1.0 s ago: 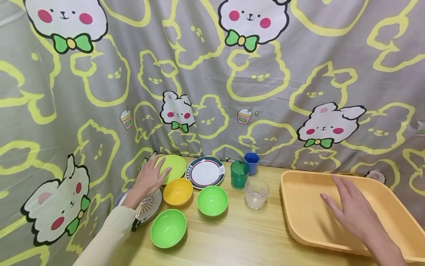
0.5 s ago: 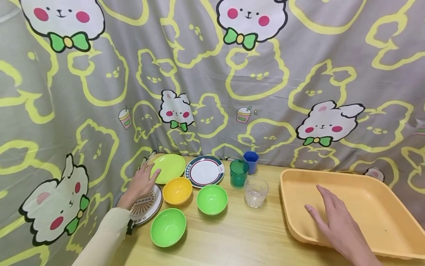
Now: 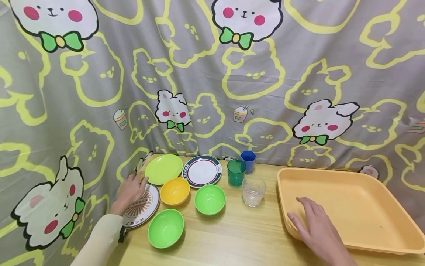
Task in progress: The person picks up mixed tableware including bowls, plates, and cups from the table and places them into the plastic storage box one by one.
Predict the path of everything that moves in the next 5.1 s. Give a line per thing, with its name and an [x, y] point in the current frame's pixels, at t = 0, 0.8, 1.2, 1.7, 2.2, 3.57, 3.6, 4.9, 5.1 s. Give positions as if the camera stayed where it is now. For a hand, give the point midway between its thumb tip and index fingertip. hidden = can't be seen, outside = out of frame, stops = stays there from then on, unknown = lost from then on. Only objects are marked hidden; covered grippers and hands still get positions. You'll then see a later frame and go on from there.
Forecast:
white plate with orange sunburst pattern: [138, 205] [138, 205] [138, 205] [137, 206] [136, 203] [134, 185] [134, 184] [170, 165] [175, 163]
left hand: [142, 175] [129, 187] [128, 188] [126, 188] [122, 184] [110, 177] [110, 177] [146, 161] [151, 159]
right hand: [295, 208] [286, 221] [286, 220] [286, 217] [286, 212] stops

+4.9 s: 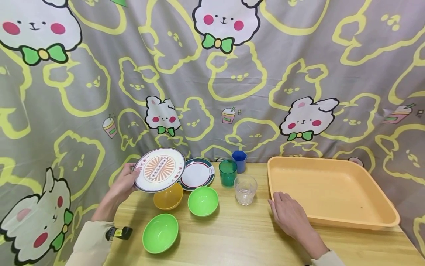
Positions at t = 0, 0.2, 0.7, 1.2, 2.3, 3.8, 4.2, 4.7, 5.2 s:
white plate with orange sunburst pattern: [159, 169] [165, 166] [178, 159] [195, 160] [224, 168] [242, 169] [250, 174] [258, 178] [265, 180]
left hand: [137, 167] [142, 165] [156, 158] [173, 157] [203, 163] [220, 163] [228, 166] [236, 168] [242, 172]
right hand: [275, 206] [275, 206] [275, 206] [276, 206] [275, 206] [276, 199] [281, 186] [287, 177] [291, 178]

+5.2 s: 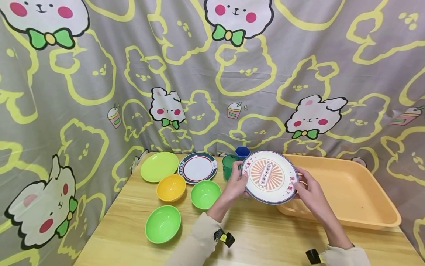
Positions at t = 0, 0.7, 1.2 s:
white plate with orange sunburst pattern: [270, 177] [275, 179] [282, 174]
left hand: [247, 168] [249, 173] [238, 172]
right hand: [296, 176] [301, 174] [310, 170]

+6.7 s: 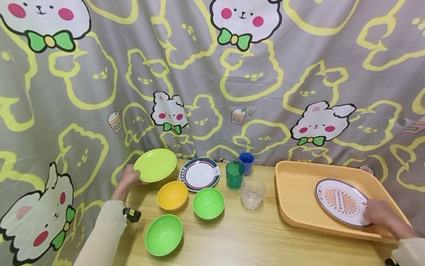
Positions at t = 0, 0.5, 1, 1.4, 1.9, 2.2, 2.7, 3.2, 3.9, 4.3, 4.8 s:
lime green plate: [155, 165] [158, 162] [166, 159] [175, 160] [184, 158] [188, 159] [199, 159] [211, 163] [222, 167] [230, 172] [240, 180]
left hand: [140, 175] [142, 171] [146, 165] [152, 162] [161, 160] [166, 161] [176, 161] [189, 163] [199, 165] [208, 168] [217, 175]

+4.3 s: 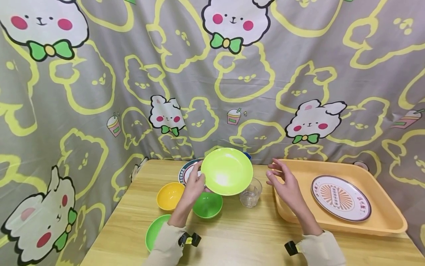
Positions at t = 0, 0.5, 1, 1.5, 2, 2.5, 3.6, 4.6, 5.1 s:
lime green plate: [226, 171] [236, 178] [242, 179] [244, 180] [249, 179] [259, 178] [284, 177] [313, 183] [329, 186]
left hand: [205, 168] [214, 174] [218, 173] [221, 175] [225, 177] [217, 171] [189, 161] [183, 164] [182, 170]
right hand: [271, 166] [263, 172] [262, 176] [265, 177] [272, 174] [281, 170] [307, 166] [335, 168] [352, 173]

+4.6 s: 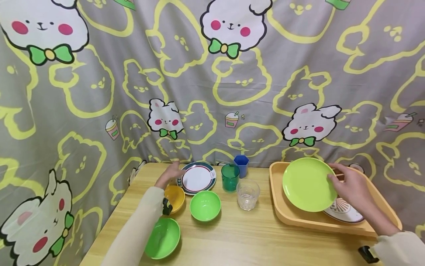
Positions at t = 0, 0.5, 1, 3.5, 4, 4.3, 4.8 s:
lime green plate: [310, 185] [326, 188] [339, 191] hidden hidden [337, 200] [337, 200]
white plate with dark teal rim: [197, 179] [197, 179] [197, 178] [196, 171] [192, 169] stops
right hand: [331, 170] [348, 175] [366, 178] unknown

